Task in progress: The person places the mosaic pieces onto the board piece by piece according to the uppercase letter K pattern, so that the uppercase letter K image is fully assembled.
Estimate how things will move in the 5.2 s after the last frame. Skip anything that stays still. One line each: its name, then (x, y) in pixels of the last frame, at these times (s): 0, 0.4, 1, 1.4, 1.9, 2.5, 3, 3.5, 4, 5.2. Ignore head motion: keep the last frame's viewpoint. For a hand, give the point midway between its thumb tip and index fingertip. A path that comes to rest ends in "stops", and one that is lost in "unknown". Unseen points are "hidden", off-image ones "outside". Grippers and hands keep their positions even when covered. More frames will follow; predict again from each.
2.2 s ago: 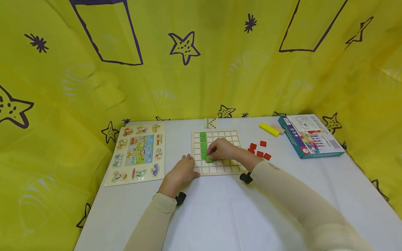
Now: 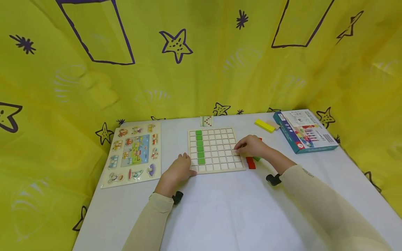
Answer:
green square tile: (257, 158) (257, 158) (257, 156) (258, 156) (256, 154) (236, 149) (223, 154) (214, 159) (206, 163) (202, 168)
right hand: (239, 151) (251, 153) (258, 158) (259, 159) (258, 153) (239, 148) (226, 153) (217, 157) (209, 162) (206, 164)

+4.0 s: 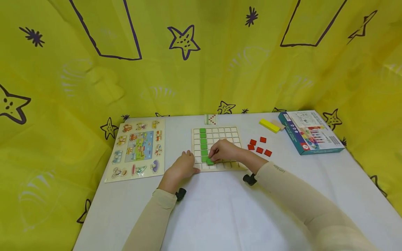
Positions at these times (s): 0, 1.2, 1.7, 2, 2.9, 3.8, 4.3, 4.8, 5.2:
red square tile: (268, 153) (268, 153) (268, 153) (268, 153) (268, 153) (264, 145) (253, 140) (242, 139) (234, 139)
right hand: (213, 161) (210, 163) (240, 146) (258, 146) (270, 152) (268, 144) (257, 139) (245, 137) (237, 137)

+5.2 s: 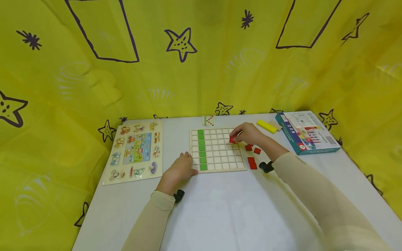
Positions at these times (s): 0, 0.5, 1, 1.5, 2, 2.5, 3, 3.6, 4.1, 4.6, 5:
red square tile: (232, 139) (222, 142) (213, 145) (209, 148) stops
right hand: (235, 138) (225, 141) (216, 144) (211, 146) (210, 147) (212, 144) (235, 136) (258, 138) (263, 141) stops

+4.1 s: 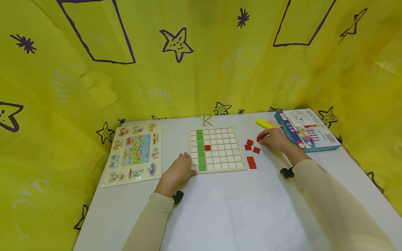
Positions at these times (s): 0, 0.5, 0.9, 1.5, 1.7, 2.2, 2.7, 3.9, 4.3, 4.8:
red square tile: (259, 139) (259, 139) (259, 140) (251, 133) (246, 132) (232, 133) (220, 136) (213, 142) stops
right hand: (262, 140) (263, 140) (263, 139) (255, 132) (250, 131) (236, 131) (223, 134) (216, 140) (222, 134) (242, 135)

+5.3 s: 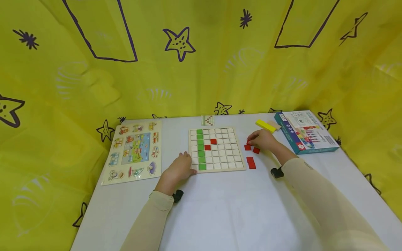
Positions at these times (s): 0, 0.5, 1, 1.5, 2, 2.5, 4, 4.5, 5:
red square tile: (249, 143) (249, 143) (247, 139) (237, 134) (226, 133) (220, 134) stops
right hand: (251, 142) (251, 142) (249, 137) (239, 132) (228, 131) (221, 132) (225, 132) (243, 137) (248, 147)

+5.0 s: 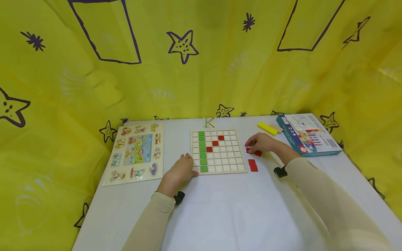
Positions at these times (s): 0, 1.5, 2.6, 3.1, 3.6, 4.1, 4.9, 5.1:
red square tile: (249, 150) (242, 138) (230, 132) stops
right hand: (250, 149) (244, 136) (231, 130) (228, 131) (229, 132) (237, 130) (260, 152) (261, 153)

